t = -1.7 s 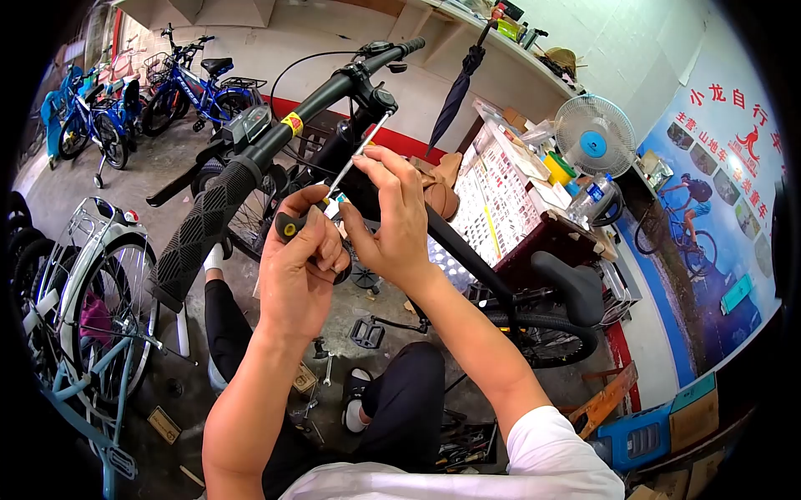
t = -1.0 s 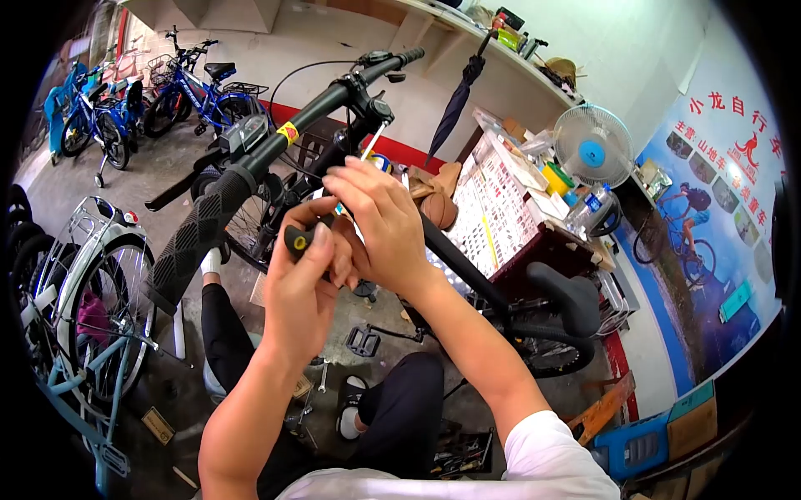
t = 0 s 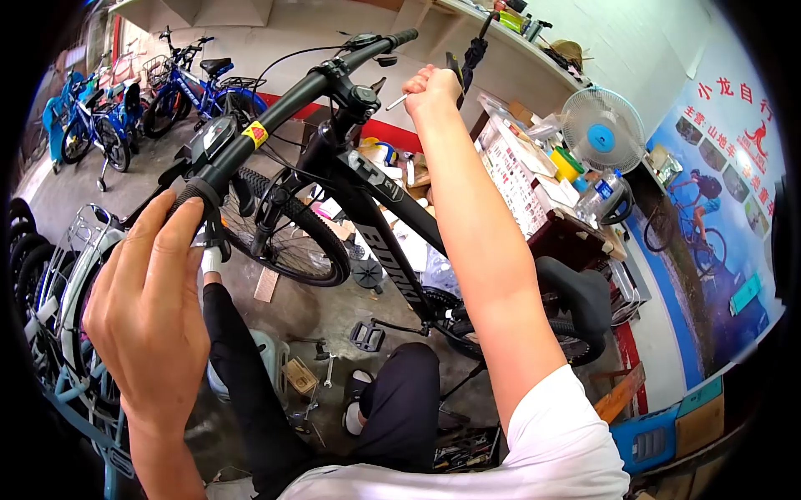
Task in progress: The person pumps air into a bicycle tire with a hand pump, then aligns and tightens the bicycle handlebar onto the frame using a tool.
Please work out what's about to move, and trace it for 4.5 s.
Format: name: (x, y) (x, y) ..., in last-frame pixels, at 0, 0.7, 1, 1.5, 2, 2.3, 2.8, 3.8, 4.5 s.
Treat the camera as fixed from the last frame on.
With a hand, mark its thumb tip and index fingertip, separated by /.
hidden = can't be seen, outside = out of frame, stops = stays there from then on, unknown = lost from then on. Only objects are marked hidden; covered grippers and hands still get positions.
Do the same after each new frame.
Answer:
black and yellow T-handle hex wrench: (438, 82) (416, 80) (408, 86) (406, 98) (407, 96) (416, 82) (421, 81) (411, 98) (423, 95)
black mountain bike: (379, 235) (363, 233) (363, 234) (361, 236) (354, 225) (354, 225) (334, 221) (320, 213) (325, 215)
left hand: (178, 249)/(186, 203) (176, 241)/(187, 203) (178, 241)/(186, 202) (178, 244)/(185, 205) (168, 244)/(181, 206) (164, 242)/(178, 206) (162, 246)/(172, 210) (167, 243)/(165, 209) unknown
right hand: (432, 72)/(430, 65) (408, 74)/(406, 72) (398, 78)/(396, 81) (404, 94)/(393, 110) (394, 71)/(396, 84) (414, 54)/(410, 63) (444, 57)/(434, 67) (416, 85)/(407, 91) (437, 93)/(420, 76)

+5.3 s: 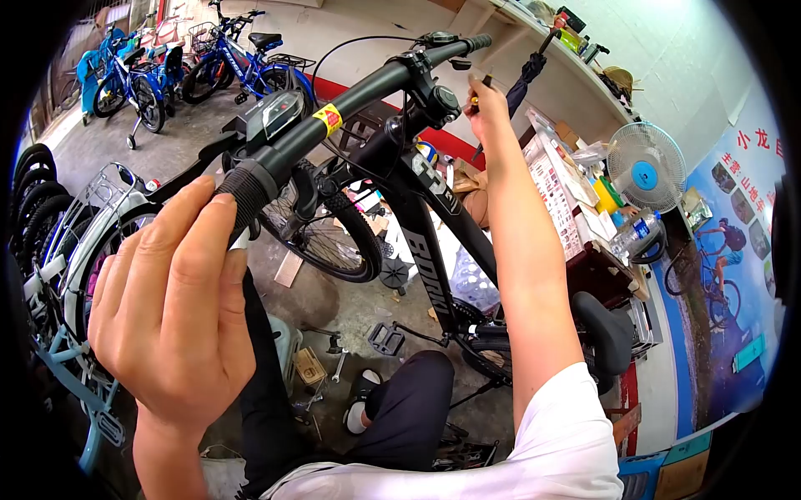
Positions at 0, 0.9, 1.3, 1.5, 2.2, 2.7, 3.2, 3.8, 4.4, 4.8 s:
black and yellow T-handle hex wrench: (476, 100) (471, 104) (474, 87) (472, 94) (463, 120) (470, 119) (466, 120) (462, 118) stops
black mountain bike: (417, 235) (438, 243) (432, 256) (430, 257) (463, 231) (447, 235) (456, 239) (443, 234) (451, 233) (454, 234)
left hand: (211, 249)/(217, 203) (225, 258)/(223, 199) (220, 257)/(216, 205) (227, 251)/(221, 200) (211, 260)/(221, 195) (444, 124)/(462, 118) (439, 100)/(449, 90) (439, 106)/(448, 89) (442, 89)/(446, 85) (449, 92)/(453, 91)
right hand: (467, 75)/(472, 85) (465, 83)/(467, 86) (472, 69)/(471, 64) (463, 82)/(458, 83) (469, 111)/(468, 115) (460, 115)/(461, 122) (459, 114)/(458, 123) (454, 113)/(454, 122) stops

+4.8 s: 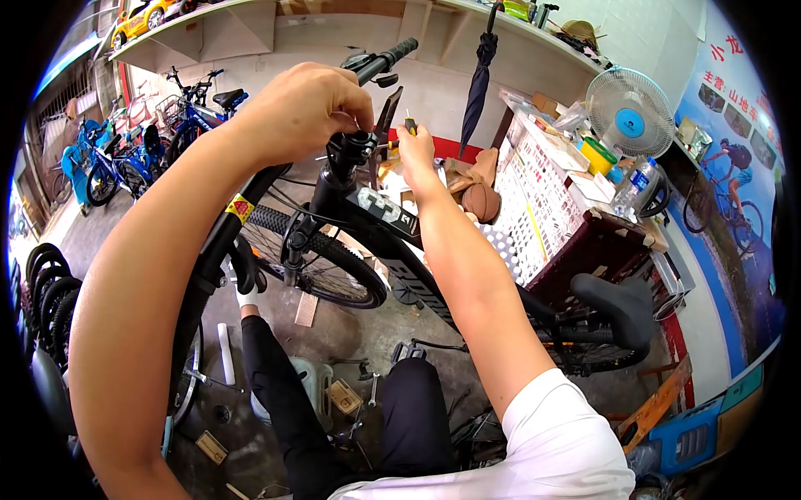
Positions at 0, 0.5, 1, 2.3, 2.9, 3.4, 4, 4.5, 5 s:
black and yellow T-handle hex wrench: (411, 127) (409, 129) (408, 128) (406, 130) (472, 118) (395, 115) (381, 107) (381, 97) (390, 84)
black mountain bike: (400, 262) (398, 263) (400, 263) (402, 265) (375, 269) stops
left hand: (355, 126)/(360, 123) (354, 124)/(355, 116) (349, 123)/(357, 120) (352, 114)/(345, 108) (331, 111)/(342, 108) (324, 99)/(319, 96) (324, 95)/(320, 90) (326, 97)/(322, 92) (333, 101)/(332, 96)
right hand: (399, 126)/(404, 134) (398, 127)/(401, 134) (396, 126)/(401, 134) (396, 127)/(401, 131) (462, 112)/(471, 111) (402, 114)/(389, 102) (398, 99)/(371, 98) (407, 110)/(366, 78) (382, 97)/(375, 58)

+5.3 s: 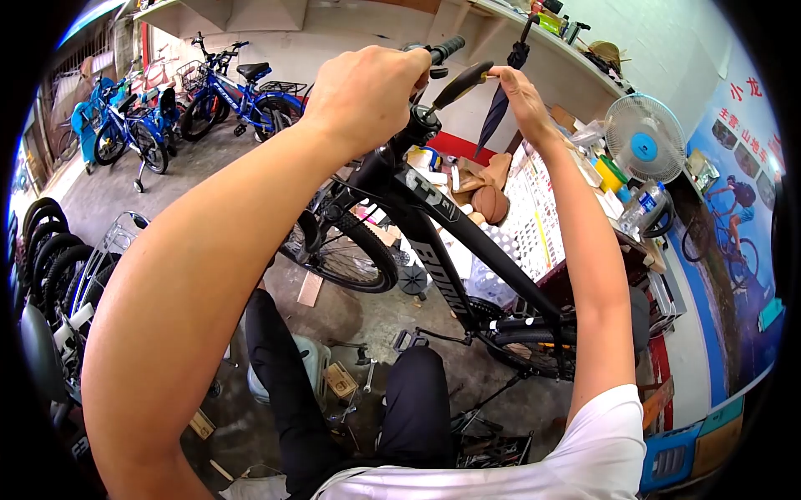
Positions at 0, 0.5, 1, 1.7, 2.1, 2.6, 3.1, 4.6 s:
black and yellow T-handle hex wrench: (468, 79) (474, 78) (479, 81) (476, 95) (459, 102) (451, 86) (451, 106) (476, 190)
black mountain bike: (425, 245) (422, 243) (426, 245) (422, 249) (422, 255) (401, 228) (419, 254) (473, 310)
left hand: (407, 85)/(408, 81) (406, 85)/(406, 81) (405, 85)/(404, 80) (402, 83)/(404, 79) (403, 81)/(405, 76) (402, 79)/(400, 75) (401, 84)/(404, 80) (346, 232)/(359, 228)
right hand: (502, 73)/(485, 69) (502, 81)/(493, 79) (518, 119)/(515, 115) (516, 209)/(555, 187) (371, 254)/(449, 169) (363, 244)/(342, 167) (515, 97)/(501, 94) (475, 200)/(480, 184)

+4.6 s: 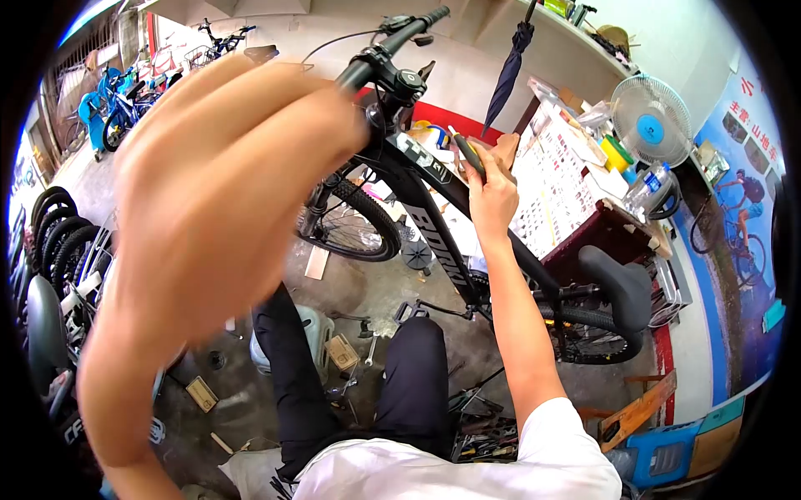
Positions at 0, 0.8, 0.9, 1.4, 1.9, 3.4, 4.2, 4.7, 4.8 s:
black and yellow T-handle hex wrench: (471, 155) (494, 119) (500, 93) (459, 56) (436, 42) (452, 43) (463, 47) stops
black mountain bike: (427, 220) (427, 216) (426, 213) (415, 210) (409, 209) (388, 206) (357, 170) (361, 172) (366, 172)
left hand: (309, 145)/(317, 137) (319, 328)/(321, 326) (307, 320)/(309, 317) (290, 313)/(297, 313) (293, 318)/(296, 318) (286, 348)/(293, 343) (262, 301)/(252, 308) (262, 289)/(257, 287) (258, 284)/(255, 279)
right hand: (469, 164)/(474, 148) (488, 128)/(498, 115) (493, 103)/(496, 89) (466, 58)/(446, 46) (448, 37)/(430, 32) (449, 51)/(434, 27) (444, 31)/(457, 29) (462, 40)/(477, 50) (471, 53)/(494, 71)

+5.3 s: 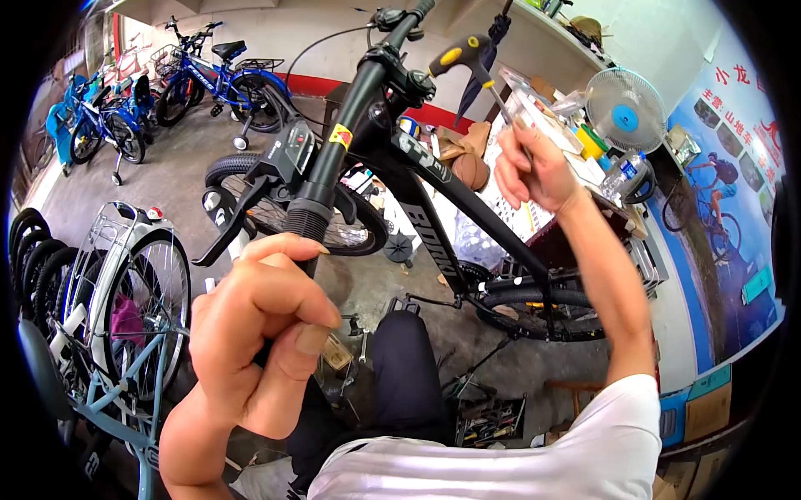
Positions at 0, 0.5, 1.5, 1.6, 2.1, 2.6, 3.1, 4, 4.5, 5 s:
black and yellow T-handle hex wrench: (473, 62) (465, 66) (479, 73) (473, 76) (462, 74) (515, 132) (482, 119) (502, 134) (518, 119) (480, 79)
black mountain bike: (421, 215) (429, 237) (451, 230) (456, 230) (451, 225) (450, 201) (444, 173) (452, 181) (473, 197) (441, 207)
left hand: (318, 321)/(319, 311) (357, 326)/(345, 315) (392, 347)/(407, 346) (355, 332)/(365, 334) (177, 130)/(187, 112) (208, 70)/(216, 64) (372, 75)/(371, 71) (304, 16)/(300, 8) (274, 146)/(281, 134) (264, 240)/(271, 222)
right hand: (517, 119)/(526, 167) (471, 92)/(456, 113) (504, 86)/(490, 125) (482, 95)/(476, 138) (468, 43)/(450, 76) (504, 144)/(476, 158) (471, 133)/(460, 148) (489, 149)/(479, 149) (510, 137)/(500, 152) (485, 93)/(473, 101)

